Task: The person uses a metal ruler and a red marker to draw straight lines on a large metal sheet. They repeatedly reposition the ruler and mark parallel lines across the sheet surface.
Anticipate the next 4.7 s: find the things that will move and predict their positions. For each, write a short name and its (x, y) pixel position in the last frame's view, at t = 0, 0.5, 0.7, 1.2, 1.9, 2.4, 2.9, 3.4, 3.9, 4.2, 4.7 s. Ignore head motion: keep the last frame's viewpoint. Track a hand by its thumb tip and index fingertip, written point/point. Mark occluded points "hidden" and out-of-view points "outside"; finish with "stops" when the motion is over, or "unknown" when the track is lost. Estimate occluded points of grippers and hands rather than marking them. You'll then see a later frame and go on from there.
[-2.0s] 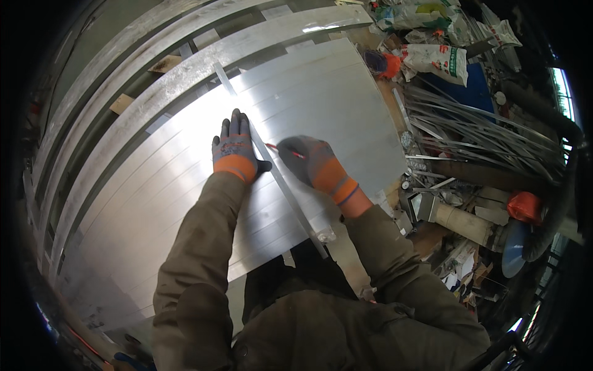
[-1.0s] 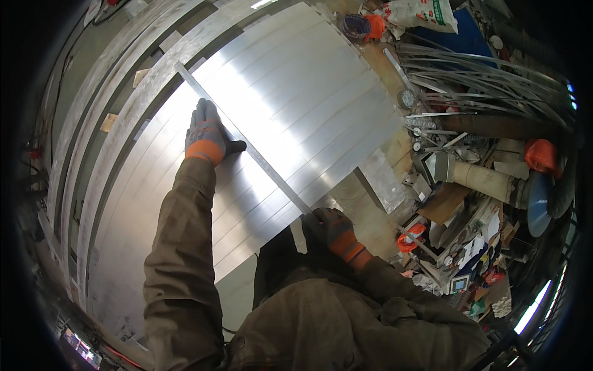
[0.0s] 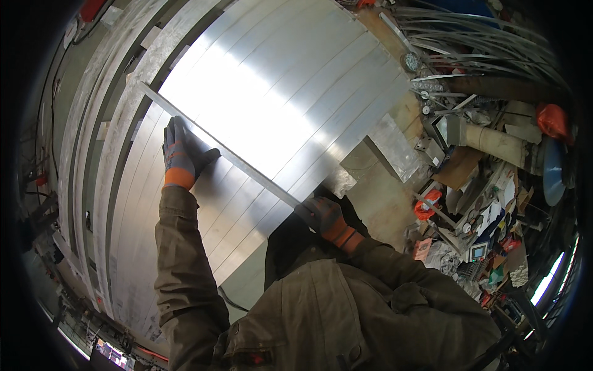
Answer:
red marker: hidden hidden hidden (313, 210) (308, 210) hidden hidden hidden hidden hidden (238, 125)
right hand: (299, 209)/(305, 210) (298, 210)/(304, 212) (298, 209)/(306, 213) (297, 210)/(306, 213) (300, 212)/(304, 212) (297, 213)/(302, 211) (298, 214)/(303, 213) (299, 215)/(302, 212) (298, 215)/(301, 210) (308, 208)/(313, 206) (239, 134)/(233, 126)

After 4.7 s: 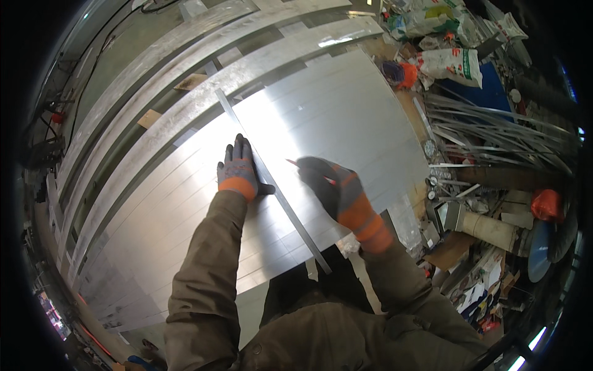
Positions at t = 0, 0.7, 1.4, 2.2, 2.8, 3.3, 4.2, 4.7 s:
long metal ruler: (269, 181) (269, 175) (274, 183) (269, 179) (241, 188) (243, 188) (243, 192) (242, 194)
red marker: (309, 172) (258, 131) (323, 231) hidden hidden hidden hidden (299, 270)
left hand: (269, 192)/(243, 138) (276, 191)/(249, 141) (269, 187)/(243, 133) (266, 180)/(239, 129) (241, 196)/(213, 150) stops
right hand: (309, 179)/(304, 170) (254, 134)/(255, 127) (321, 230)/(319, 226) (320, 256)/(318, 255) (297, 270)/(295, 270) (297, 270)/(294, 272) (296, 273)/(296, 272) (289, 268)/(291, 268)

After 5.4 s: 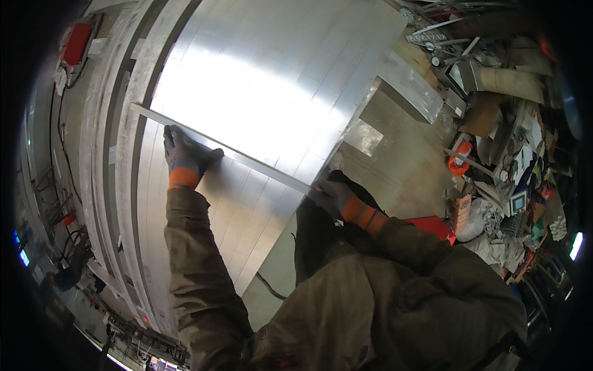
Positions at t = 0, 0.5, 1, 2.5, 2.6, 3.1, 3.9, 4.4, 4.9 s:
long metal ruler: (220, 148) (219, 146) (217, 144) (220, 144) (224, 146) (224, 140) (220, 140) (229, 141) (231, 142)
red marker: (321, 191) (324, 190) (324, 188) hidden hidden (201, 115) (181, 110) (269, 152) (288, 175)
left hand: (219, 151)/(172, 126) (223, 153)/(174, 131) (226, 154)/(175, 130) (227, 153)/(177, 130) (227, 153)/(177, 128) (234, 152)/(181, 123) (235, 149)/(185, 122) (232, 149)/(180, 120) (229, 150)/(175, 121)
right hand: (311, 194)/(314, 195) (314, 195)/(317, 193) (314, 195)/(316, 193) (320, 196)/(323, 192) (325, 190)/(328, 185) (200, 127)/(192, 114) (180, 114)/(180, 108) (266, 156)/(260, 149) (333, 170)/(326, 167)

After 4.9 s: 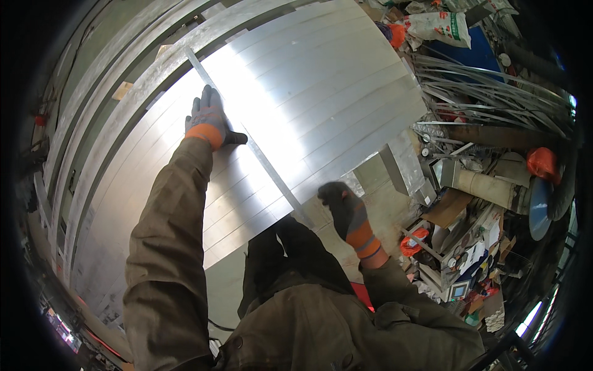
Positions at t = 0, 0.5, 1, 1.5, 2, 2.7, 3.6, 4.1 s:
long metal ruler: (246, 136) (242, 134) (216, 150) stops
red marker: (287, 187) (287, 209) (287, 227) stops
left hand: (242, 142)/(210, 89) (237, 138)/(206, 90) (211, 150)/(183, 106) (209, 153)/(182, 107) (207, 152)/(181, 107) (206, 152)/(180, 108) (207, 153)/(179, 109) (209, 156)/(180, 111)
right hand: (328, 198)/(323, 194) (299, 221)/(295, 217) (280, 227)/(282, 229) (275, 227)/(279, 228) (271, 227)/(275, 223) (270, 227)/(274, 226) (270, 229)/(274, 230) (271, 229)/(273, 225)

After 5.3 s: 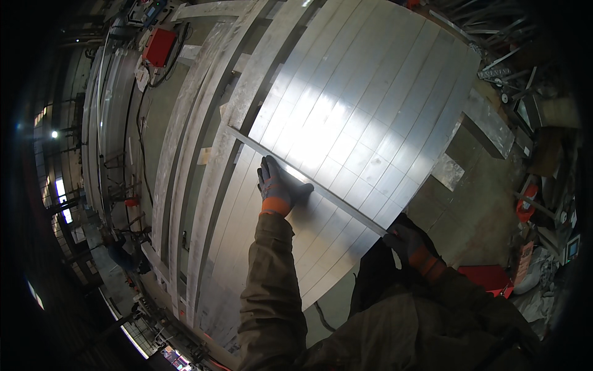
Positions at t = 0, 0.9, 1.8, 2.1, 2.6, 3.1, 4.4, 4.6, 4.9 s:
long metal ruler: (306, 180) (307, 182) (310, 185) (312, 182) (315, 179) (310, 175) (319, 181) (320, 182) (314, 180)
red marker: (396, 234) (392, 235) (394, 235) (397, 232) (369, 176) (278, 147) (384, 214) (415, 208) (404, 230)
left hand: (308, 187)/(264, 157) (304, 184)/(262, 154) (310, 187)/(266, 156) (315, 187)/(266, 155) (322, 190)/(275, 155) (313, 185)/(282, 155) (322, 189)/(272, 151) (320, 187)/(272, 152) (318, 186)/(270, 152)
right hand: (385, 238)/(389, 239) (382, 238)/(386, 237) (383, 237)/(387, 236) (386, 236)/(391, 238) (360, 191)/(353, 184) (280, 153)/(272, 141) (386, 213)/(380, 208) (400, 215)/(398, 214) (396, 234)/(397, 232)

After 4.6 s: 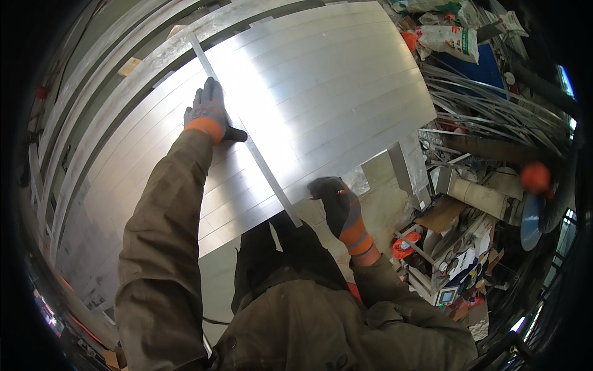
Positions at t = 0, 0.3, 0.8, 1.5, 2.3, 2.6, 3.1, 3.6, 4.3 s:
long metal ruler: (243, 133) (239, 128) (213, 143) stops
red marker: (334, 192) (303, 214) (281, 226) (277, 224) stops
left hand: (241, 138)/(214, 81) (239, 136)/(213, 81) (213, 148)/(187, 97) (210, 149)/(187, 100) (206, 124)/(188, 104) (204, 125)/(189, 104) (202, 126)/(189, 104) (205, 123)/(187, 105) (206, 123)/(188, 105)
right hand: (318, 192)/(314, 192) (295, 215)/(294, 214) (270, 229)/(268, 227) (266, 226)/(269, 228) stops

